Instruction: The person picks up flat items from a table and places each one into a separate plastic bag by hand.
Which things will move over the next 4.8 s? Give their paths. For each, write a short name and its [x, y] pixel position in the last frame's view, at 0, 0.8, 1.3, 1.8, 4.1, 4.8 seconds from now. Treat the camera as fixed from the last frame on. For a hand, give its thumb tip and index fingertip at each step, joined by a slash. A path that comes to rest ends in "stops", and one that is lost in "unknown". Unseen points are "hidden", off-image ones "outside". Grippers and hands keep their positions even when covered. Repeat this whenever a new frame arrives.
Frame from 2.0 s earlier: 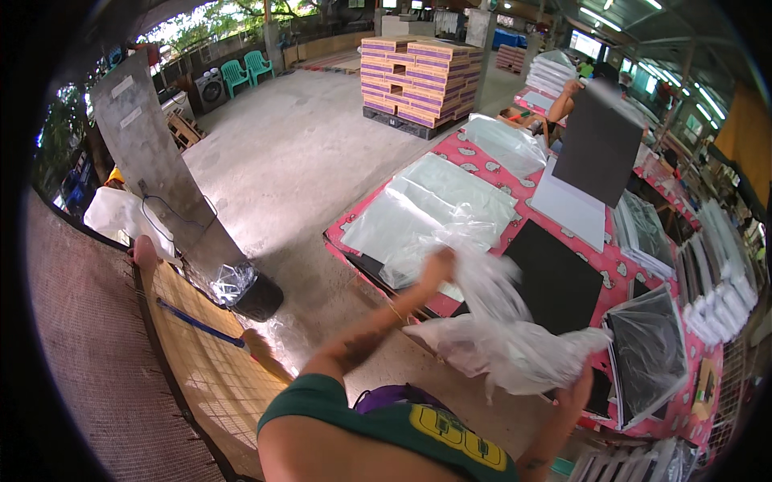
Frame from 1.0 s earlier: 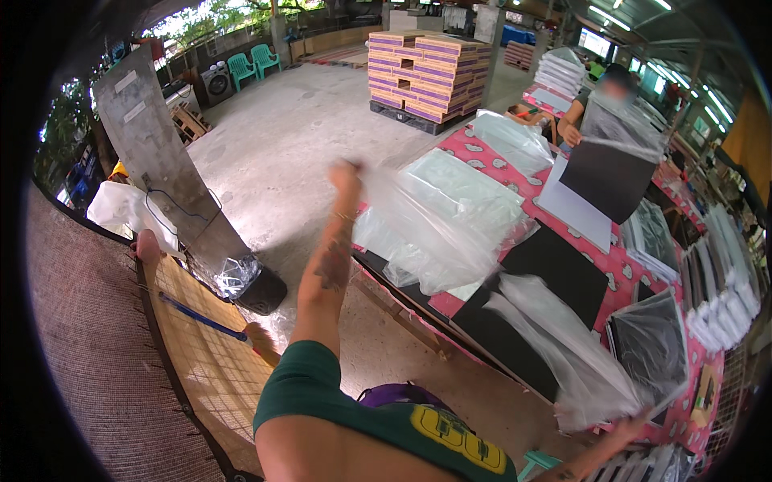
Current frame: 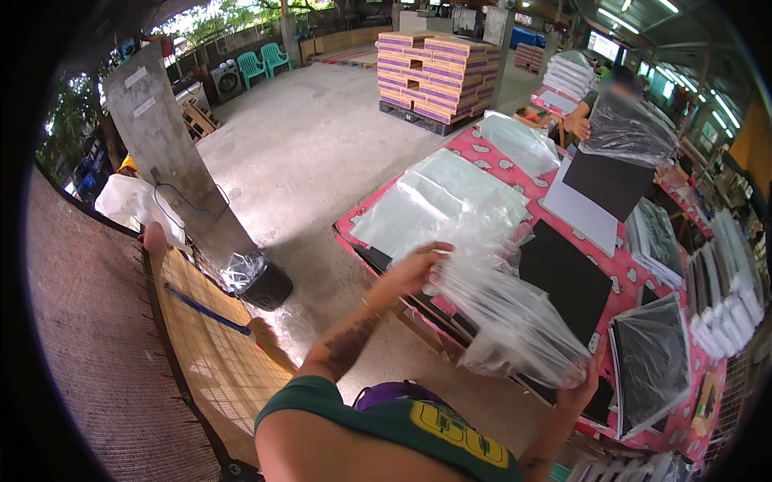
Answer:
black and white board: [557, 289] [557, 289] [557, 289] [557, 289] [625, 243] [666, 351]
clear plastic bag: [513, 319] [511, 337] [544, 370] [503, 328] [624, 241] [662, 354]
left hand: [453, 261]/[459, 247] [481, 290]/[487, 287] [481, 309]/[477, 319] [452, 262]/[468, 281] [512, 264]/[515, 263] [619, 310]/[615, 318]
right hand: [583, 362]/[588, 339] [591, 402]/[596, 399] [613, 394]/[617, 374] [565, 415]/[548, 412] [610, 357]/[606, 358] [643, 409]/[644, 412]

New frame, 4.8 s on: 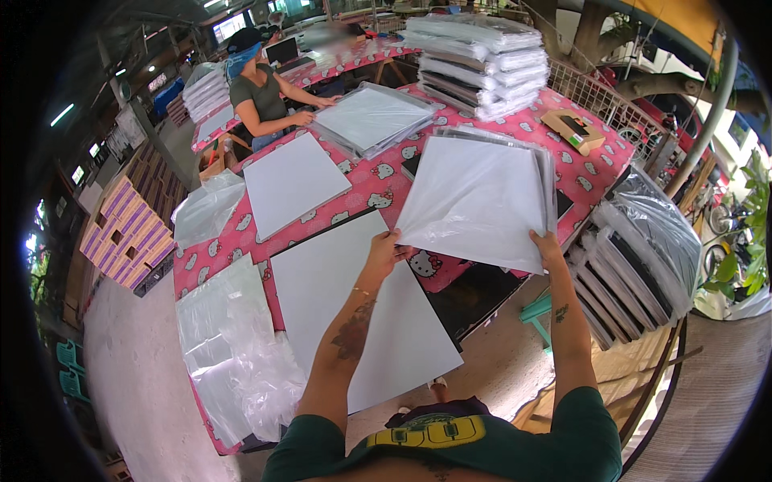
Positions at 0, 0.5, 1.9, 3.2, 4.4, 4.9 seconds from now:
clear plastic bag: [268, 380] [252, 379] [417, 354] [385, 395] [399, 454] [399, 453]
left hand: [395, 230]/[401, 236] [263, 355]/[253, 342] [415, 397]/[404, 388] [325, 389]/[316, 378] [330, 452]/[336, 443] [317, 460]/[325, 459]
right hand: [526, 230]/[530, 227] [463, 257]/[468, 239] [437, 385]/[432, 384] [467, 357]/[497, 348] [488, 371]/[470, 373] [492, 396]/[481, 398]

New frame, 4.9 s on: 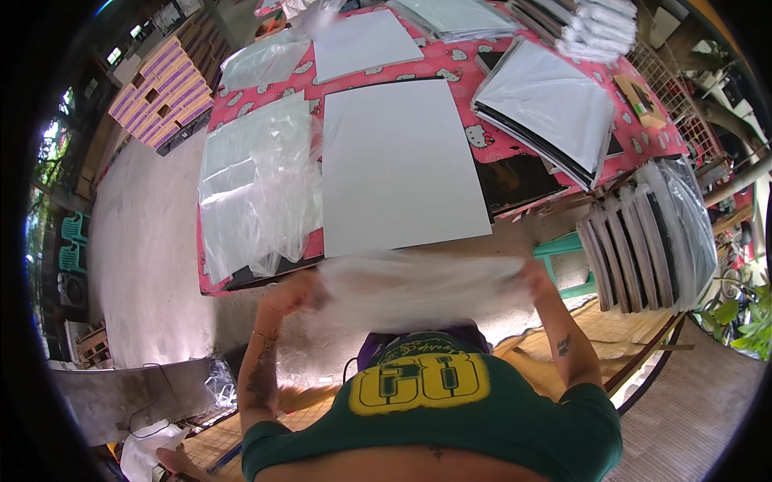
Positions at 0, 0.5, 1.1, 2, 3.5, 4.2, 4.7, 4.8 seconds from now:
black and white board: [399, 166] [405, 167] [398, 194] [415, 52] [552, 103] stops
clear plastic bag: [416, 287] [407, 257] [403, 220] [416, 50] [552, 103] stops
clear plastic bag: [280, 199] [280, 199] [280, 199] [280, 199] [229, 199] [265, 231] [411, 216] [464, 205]
left hand: [313, 288]/[322, 291] [328, 255]/[323, 243] [214, 195]/[237, 168] [343, 139]/[339, 138] [302, 221]/[299, 212] [308, 187]/[303, 191] [325, 189]/[309, 174] [383, 201]/[378, 158]
right hand: [516, 275]/[503, 275] [492, 244]/[498, 231] [605, 187]/[590, 149] [492, 148]/[495, 146] [324, 231]/[320, 232] [388, 215]/[386, 215] [469, 214]/[458, 185] [445, 240]/[432, 222]

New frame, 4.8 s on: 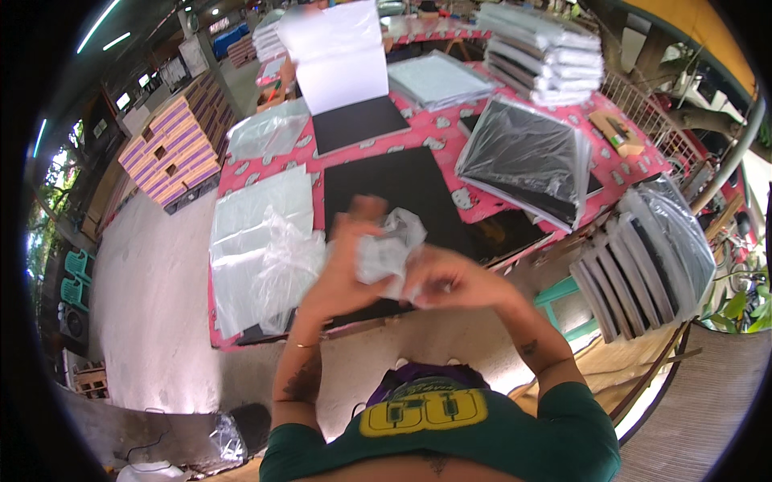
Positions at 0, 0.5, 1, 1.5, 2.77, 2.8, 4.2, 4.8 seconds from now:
black and white board: [392, 205] [392, 205] [392, 205] [392, 205] [388, 231] [388, 230] [370, 111] [492, 134]
clear plastic bag: [392, 251] [446, 195] [383, 284] [424, 285] [399, 314] [400, 313] [368, 107] [492, 133]
left hand: [373, 264]/[366, 228] [316, 226]/[319, 202] [285, 312]/[293, 292] [335, 317]/[340, 328] [338, 328]/[334, 314] [336, 328]/[332, 315] [310, 203]/[312, 200] [419, 160]/[421, 167]
right hand: [428, 293]/[415, 278] [539, 221]/[547, 193] [506, 279]/[514, 285] [530, 233]/[519, 252] [489, 303]/[491, 280] [489, 304]/[490, 281] [473, 165]/[469, 167] [543, 177]/[545, 180]

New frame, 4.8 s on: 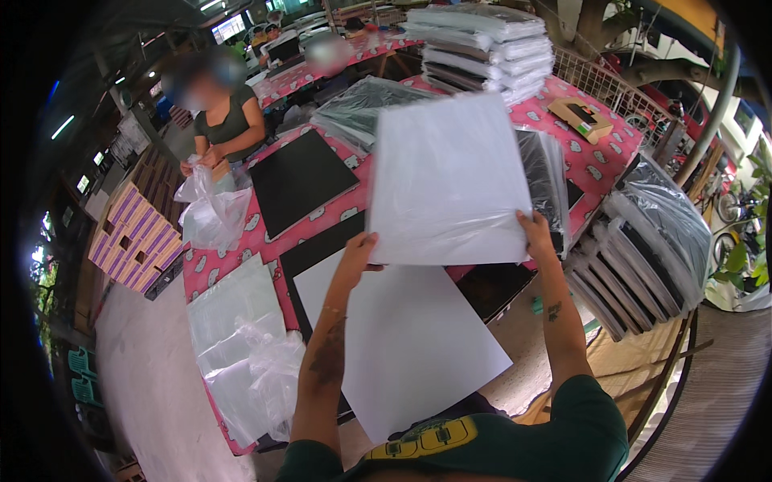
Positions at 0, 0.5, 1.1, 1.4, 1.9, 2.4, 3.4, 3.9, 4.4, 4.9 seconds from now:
black and white board: [448, 183] [492, 186] [487, 197] stops
black and white board: [404, 331] [397, 324] [372, 304] [366, 308] stops
clear plastic bag: [448, 183] [492, 185] [487, 197] stops
clear plastic bag: [271, 374] [271, 374] [271, 374] [275, 374] [314, 390] [355, 366] [398, 390] [453, 323] [398, 398] [367, 424]
left hand: [371, 238]/[375, 242] [405, 255]/[396, 245] [348, 361]/[331, 344] [282, 411]/[277, 408] [266, 374]/[268, 377] [378, 365]/[372, 362] [375, 408]/[345, 375] [345, 397]/[323, 371] [328, 438]/[307, 429] [305, 470]/[313, 455]
right hand: [516, 212]/[518, 210] [465, 255]/[459, 216] [405, 336]/[396, 308] [353, 369]/[348, 355] [363, 389]/[356, 394] [425, 352]/[424, 346] [442, 411]/[430, 410] [514, 324]/[516, 302] [490, 369]/[494, 347] [495, 416]/[481, 403]

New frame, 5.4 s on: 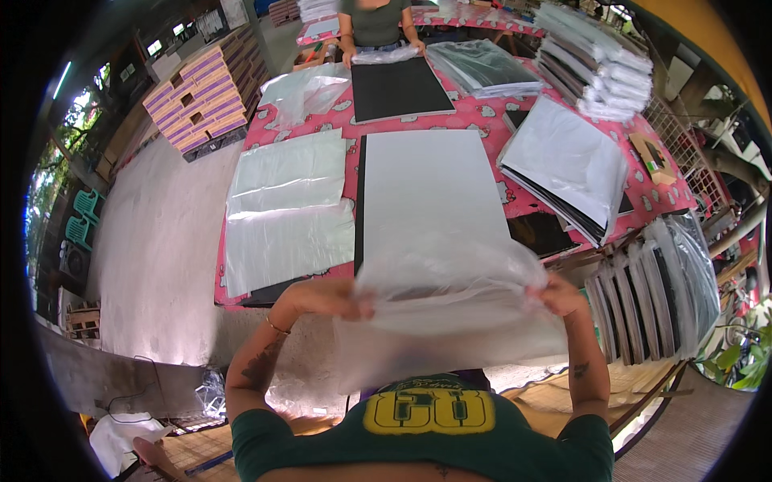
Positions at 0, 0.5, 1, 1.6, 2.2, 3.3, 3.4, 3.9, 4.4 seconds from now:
black and white board: [432, 202] [432, 202] [442, 207] [424, 216] [445, 165] [552, 128] [572, 140] [570, 149] [558, 158]
clear plastic bag: [446, 295] [480, 311] [448, 290] [414, 293] [436, 166] [556, 121] [576, 134] [572, 145] [558, 158]
left hand: [371, 305]/[378, 298] [365, 326]/[375, 317] [355, 282]/[357, 271] [338, 279]/[329, 268] [270, 160]/[283, 136] [469, 151]/[470, 153] [489, 151]/[492, 156] [498, 162]/[501, 168] [312, 254]/[305, 253]
right hand: [528, 299]/[519, 290] [544, 278]/[525, 280] [516, 288]/[514, 273] [492, 302]/[496, 287] [634, 217]/[623, 183] [585, 204]/[586, 202] [600, 204]/[600, 205] [585, 212]/[601, 201] [521, 221]/[526, 209]

